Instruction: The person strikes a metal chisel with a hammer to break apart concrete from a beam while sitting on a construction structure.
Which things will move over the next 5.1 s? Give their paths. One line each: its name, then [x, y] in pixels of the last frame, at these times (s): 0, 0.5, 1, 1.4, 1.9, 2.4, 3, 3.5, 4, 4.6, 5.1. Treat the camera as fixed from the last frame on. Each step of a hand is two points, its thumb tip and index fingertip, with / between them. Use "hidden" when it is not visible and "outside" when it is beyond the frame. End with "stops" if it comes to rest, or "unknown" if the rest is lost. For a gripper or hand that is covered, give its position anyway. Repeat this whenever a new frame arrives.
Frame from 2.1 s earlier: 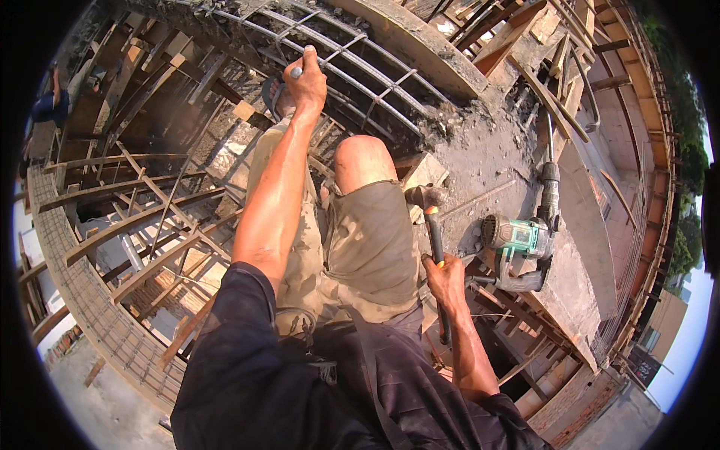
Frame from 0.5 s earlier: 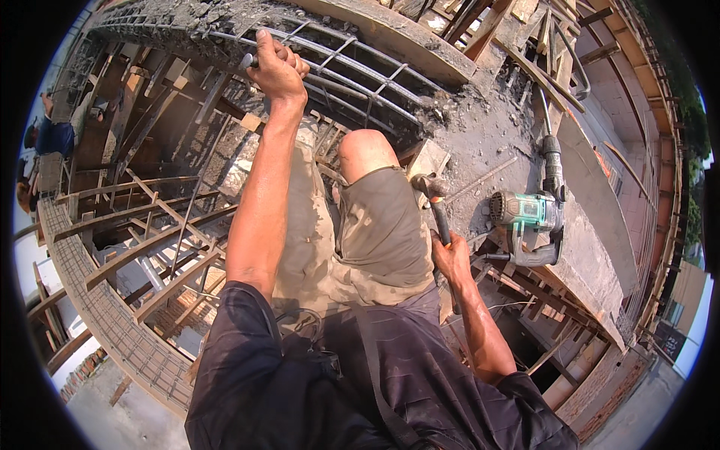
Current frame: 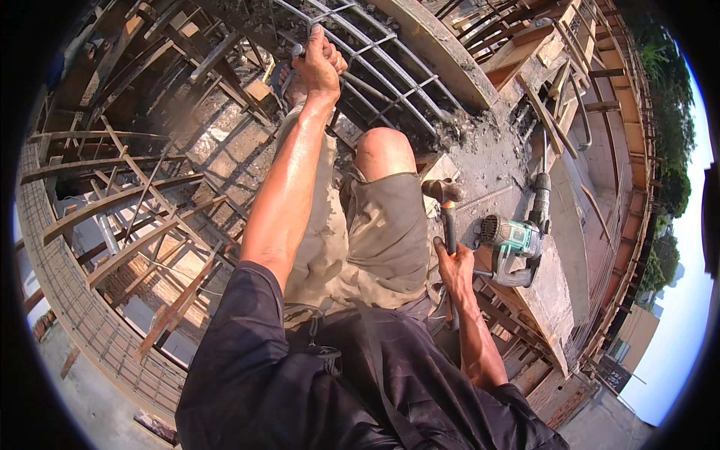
hammer with black and orange handle: [450, 231] [461, 22] outside [444, 94] [536, 204] [518, 195] [493, 139] [449, 165] [475, 158] [457, 175] [465, 185]
long metal chisel: [335, 71] [341, 46] [357, 52] [314, 66] [294, 108] [378, 78] [387, 77] [401, 95] [358, 71] [428, 95] [399, 79]
left hand: [314, 28]/[319, 58] [358, 25]/[362, 55] [376, 34]/[372, 65] [323, 36]/[323, 62] [257, 42]/[273, 58] [387, 50]/[391, 85] [410, 64]/[398, 90] [426, 75]/[419, 77] [385, 55]/[377, 79] [447, 90]/[448, 89] [424, 82]/[426, 82]
right hand: [438, 241]/[444, 256] [408, 68]/[436, 103] [418, 14]/[450, 71] [428, 129]/[450, 148] [500, 222]/[511, 246] [479, 219]/[491, 241] [465, 177]/[487, 209] [438, 206]/[460, 222] [462, 194]/[475, 209] [443, 221]/[465, 231] [452, 218]/[469, 233]

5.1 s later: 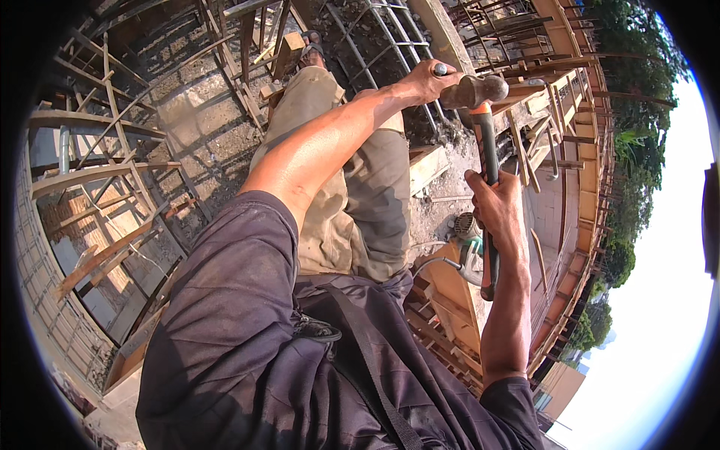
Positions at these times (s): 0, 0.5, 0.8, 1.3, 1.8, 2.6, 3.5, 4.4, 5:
hammer with black and orange handle: [486, 150] [486, 152] [694, 190] [598, 117] [488, 136] [676, 177] [483, 146] [642, 206] [610, 183]
long metal chisel: [439, 73] [452, 82] [460, 88] [453, 89] [454, 90] [441, 86] hidden [455, 102] [464, 110]
left hand: [459, 82]/[457, 83] [477, 99]/[470, 99] [482, 94]/[458, 101] [475, 96]/[451, 103] [474, 98]/[459, 101] [470, 98]/[459, 94] [465, 104]/[459, 99] [477, 112]/[464, 111] [484, 121]/[476, 114]
right hand: [471, 174]/[478, 193] [473, 175]/[480, 193] [661, 142]/[648, 183] [545, 132]/[548, 165] [468, 174]/[475, 193] [612, 127]/[601, 158] [467, 177]/[470, 192] [607, 146]/[586, 178] [560, 148]/[544, 170]

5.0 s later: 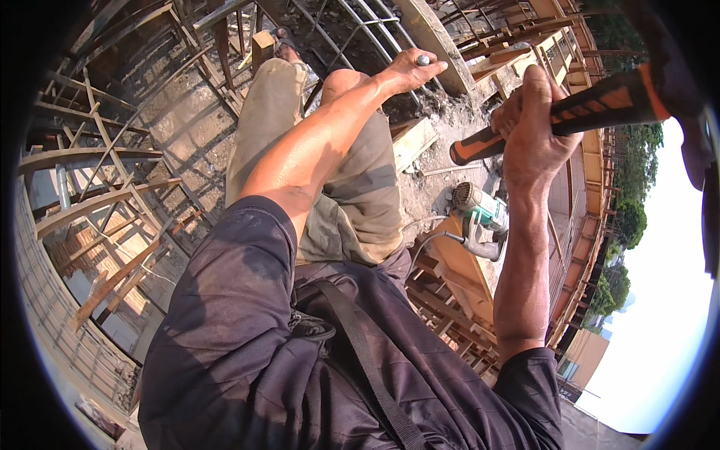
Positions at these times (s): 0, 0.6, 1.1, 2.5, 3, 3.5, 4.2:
hammer with black and orange handle: [596, 107] [541, 95] [583, 108] [387, 217] [384, 224] [385, 222] [391, 217]
long metal chisel: [423, 64] [413, 61] [396, 56] [325, 107] [351, 69] [329, 21] [277, 58]
left hand: [446, 71]/[437, 66] [437, 69]/[431, 62] [420, 54]/[408, 59] [341, 104]/[333, 107] [338, 52]/[332, 77] outside/[293, 3] [270, 44]/[272, 68]
right hand: [527, 76]/[513, 104] [492, 88]/[487, 116] [511, 80]/[500, 107] [376, 223]/[377, 228] [375, 228]/[376, 234] [373, 226]/[375, 234] [377, 224]/[381, 236]

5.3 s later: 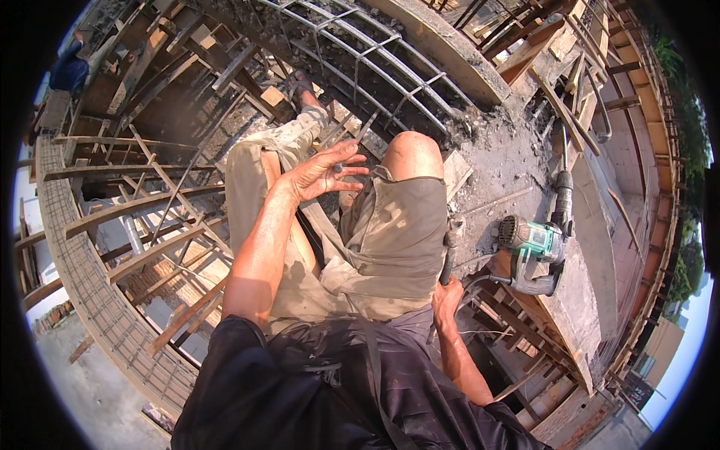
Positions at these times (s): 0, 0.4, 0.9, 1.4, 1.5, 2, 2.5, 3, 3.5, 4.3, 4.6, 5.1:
long metal chisel: [353, 144] [346, 152] [341, 147] [346, 148] [349, 150] [344, 147] [332, 143] [335, 140] [333, 139] [343, 149] [352, 150] [347, 161]
left hand: [351, 151]/[359, 143] [333, 179]/[326, 179] [328, 172]/[322, 168] [334, 173]/[330, 167] [330, 173]/[326, 166] [328, 177]/[325, 170] [326, 170]/[324, 166] [331, 169]/[327, 166] [328, 167]/[324, 163] [329, 175]/[323, 167] [336, 176]/[331, 168] [327, 187]/[323, 182]

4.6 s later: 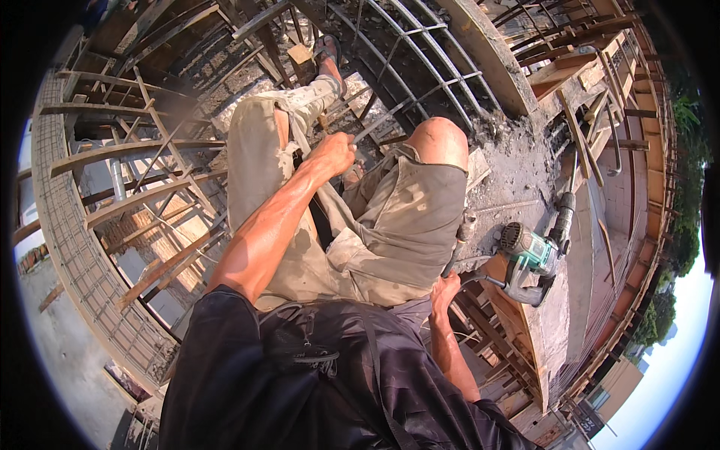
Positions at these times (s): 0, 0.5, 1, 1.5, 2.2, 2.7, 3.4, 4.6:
long metal chisel: [372, 125] [367, 134] [378, 131] [377, 138] [373, 144] [385, 135] [370, 139] [369, 112]
left hand: [351, 148]/[347, 139] [342, 157]/[337, 152] [358, 160]/[352, 159] [354, 164]/[351, 160] [355, 165]/[353, 164] [364, 164]/[362, 167] [350, 159]/[348, 165] [356, 140]/[352, 137]

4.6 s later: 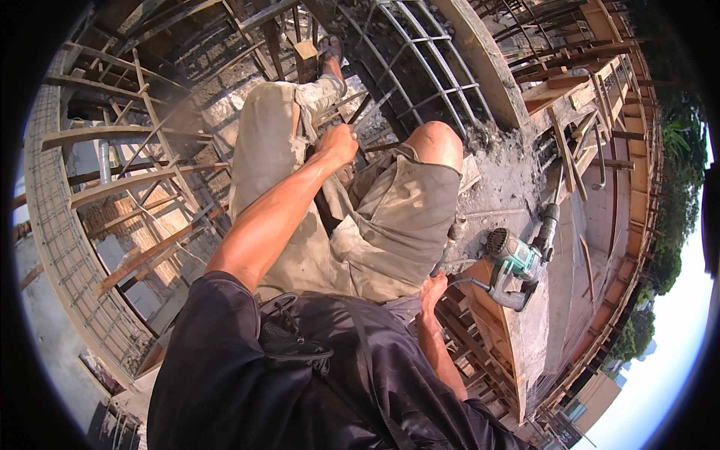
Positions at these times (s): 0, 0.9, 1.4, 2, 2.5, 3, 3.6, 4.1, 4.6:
long metal chisel: [369, 114] [356, 122] [362, 128] [356, 126] [369, 151] [362, 136] [340, 93] [370, 138] [353, 117]
left hand: [354, 139]/[350, 136] [342, 147]/[339, 144] [350, 156]/[344, 154] [345, 149]/[342, 144] [351, 169]/[344, 168] [339, 149]/[332, 149] [331, 132]/[324, 129] [349, 155]/[343, 153] [339, 140]/[334, 138]

